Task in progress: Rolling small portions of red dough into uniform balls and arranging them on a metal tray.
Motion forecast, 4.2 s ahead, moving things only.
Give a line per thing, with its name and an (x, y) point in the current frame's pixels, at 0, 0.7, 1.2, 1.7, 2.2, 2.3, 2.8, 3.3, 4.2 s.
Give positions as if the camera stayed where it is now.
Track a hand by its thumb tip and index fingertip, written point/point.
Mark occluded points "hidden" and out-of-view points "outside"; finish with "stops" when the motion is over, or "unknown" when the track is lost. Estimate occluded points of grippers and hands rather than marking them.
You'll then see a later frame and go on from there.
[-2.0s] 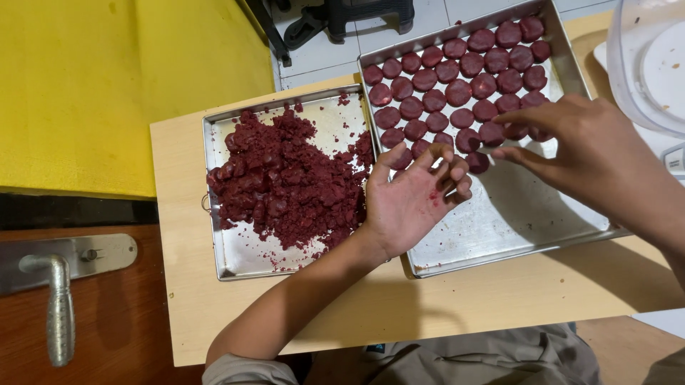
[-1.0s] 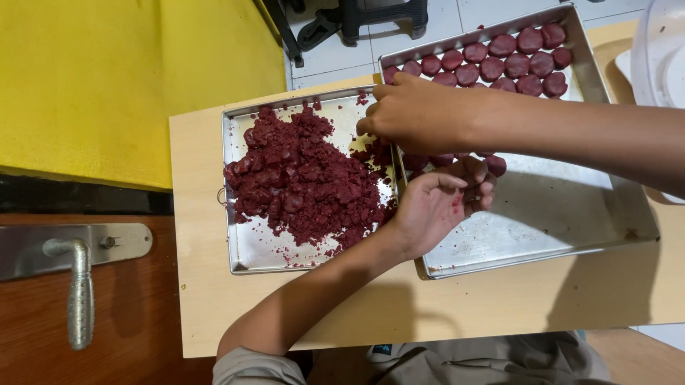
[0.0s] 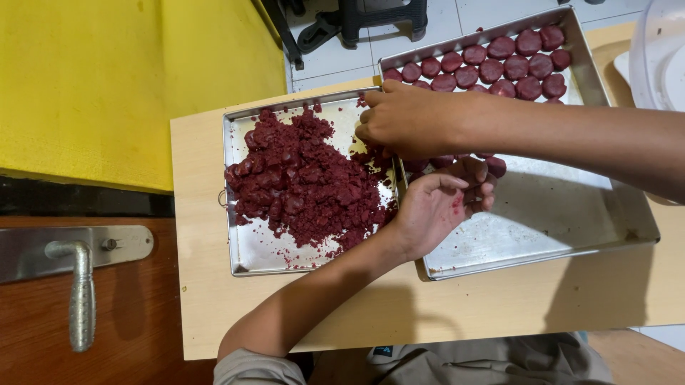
small red dough ball: hidden hidden hidden hidden hidden hidden hidden (375, 149) (451, 186)
left hand: (462, 186)/(482, 176) (462, 184)/(482, 176) (463, 181)/(480, 180) (460, 179)/(485, 175) (460, 177)/(485, 175) (460, 177)/(484, 175) (460, 178)/(485, 176) (441, 160)/(488, 164) (427, 148)/(468, 162)
right hand: (390, 156)/(379, 137) (383, 147)/(394, 140) (377, 136)/(366, 132) (378, 146)/(380, 152) (371, 157)/(376, 157) (371, 156)/(379, 156) (375, 157)/(387, 162) (385, 152)/(381, 149) (462, 186)/(452, 175)

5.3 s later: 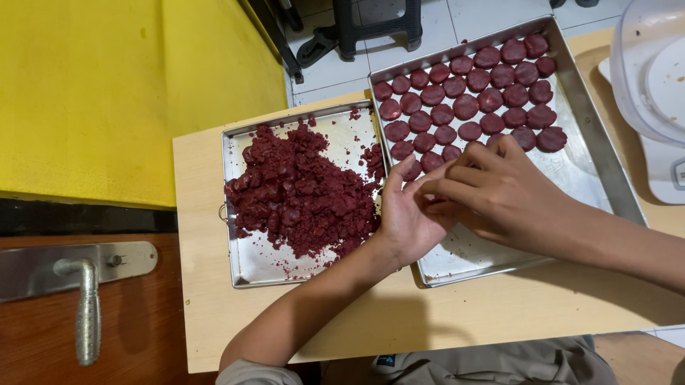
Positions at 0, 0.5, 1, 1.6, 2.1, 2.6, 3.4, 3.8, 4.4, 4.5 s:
left hand: (414, 157)/(466, 155) (416, 154)/(480, 152) (415, 156)/(473, 158) (417, 160)/(475, 161) (422, 155)/(485, 155) (415, 152)/(483, 155) (410, 148)/(484, 153) (407, 149)/(479, 152) (406, 152)/(488, 152) (405, 153)/(487, 150)
right hand: (439, 207)/(427, 186) (471, 207)/(431, 198) (464, 198)/(435, 195) (454, 203)/(452, 204) (462, 218)/(428, 207) (456, 231)/(421, 214) (459, 291)/(435, 212) (466, 298)/(433, 202) (472, 300)/(435, 218) (462, 302)/(419, 222)

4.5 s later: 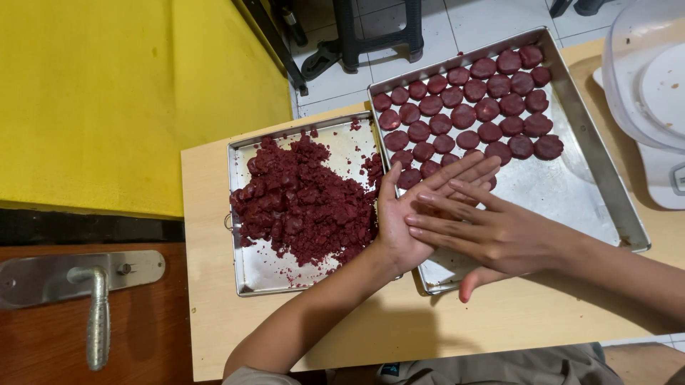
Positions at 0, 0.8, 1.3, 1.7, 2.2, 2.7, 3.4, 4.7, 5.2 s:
small red dough ball: hidden (438, 212) hidden hidden hidden (435, 208) (424, 211) (431, 213) (432, 212)
left hand: (400, 160)/(480, 156) (401, 158)/(481, 156) (400, 161)/(481, 159) (401, 160)/(482, 158) (400, 161)/(466, 160) (398, 157)/(470, 157) (412, 167)/(467, 159) (412, 173)/(458, 159) (411, 173)/(457, 158)
right hand: (459, 306)/(415, 227) (481, 284)/(445, 216) (469, 304)/(422, 233) (470, 311)/(423, 243) (452, 271)/(415, 207) (485, 253)/(443, 201) (387, 151)/(390, 149) (365, 151)/(363, 158) (363, 146)/(363, 148)

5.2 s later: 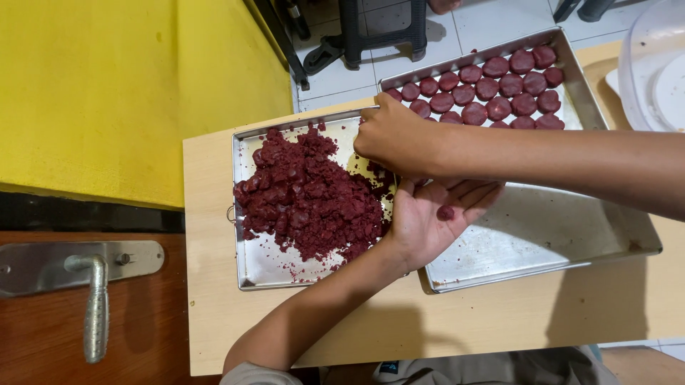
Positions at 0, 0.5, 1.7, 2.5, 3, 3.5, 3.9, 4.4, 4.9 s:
left hand: (425, 172)/(474, 159) (425, 169)/(479, 159) (433, 170)/(480, 165) (437, 167)/(494, 160) (430, 164)/(498, 162) (434, 164)/(503, 162) (435, 167)/(495, 159) (431, 167)/(483, 166) (432, 166)/(484, 165)
right hand: (375, 143)/(375, 146) (382, 144)/(377, 132) (471, 211)/(461, 201) (456, 220)/(448, 220) (452, 225)/(438, 215) (456, 230)/(444, 223) (462, 229)/(426, 217) (462, 223)/(436, 220) (455, 224)/(438, 227)

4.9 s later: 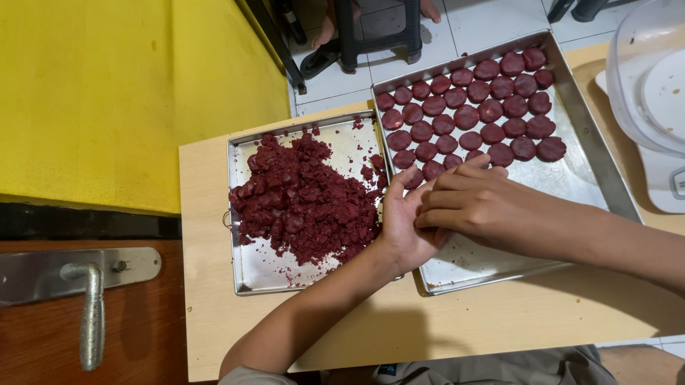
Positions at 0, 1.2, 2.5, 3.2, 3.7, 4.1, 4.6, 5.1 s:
left hand: (420, 167)/(471, 165) (412, 163)/(476, 156) (407, 161)/(476, 161) (400, 157)/(480, 152) (397, 160)/(466, 158) (393, 160)/(471, 157) (392, 157)/(470, 150) (400, 158)/(476, 157)
right hand: (443, 223)/(427, 227) (432, 230)/(419, 221) (435, 269)/(414, 193) (455, 279)/(430, 209) (441, 265)/(418, 189) (448, 298)/(418, 228) (453, 290)/(425, 223) (440, 269)/(419, 191)

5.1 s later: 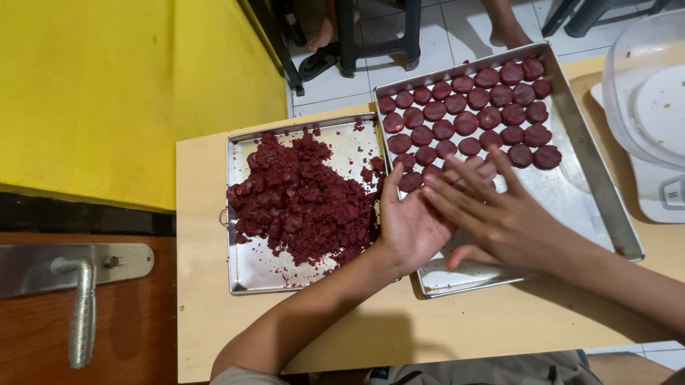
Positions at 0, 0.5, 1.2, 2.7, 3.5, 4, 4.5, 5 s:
left hand: (404, 160)/(479, 161) (396, 160)/(478, 161) (397, 159)/(477, 165) (395, 159)/(476, 160) (396, 159)/(476, 159) (396, 161)/(462, 166) (393, 158)/(471, 159) (396, 159)/(478, 159)
right hand: (441, 272)/(422, 194) (452, 303)/(423, 226) (445, 292)/(416, 222) (455, 301)/(428, 232) (457, 304)/(431, 229) (453, 266)/(431, 184) (454, 280)/(421, 203) (462, 299)/(432, 224)

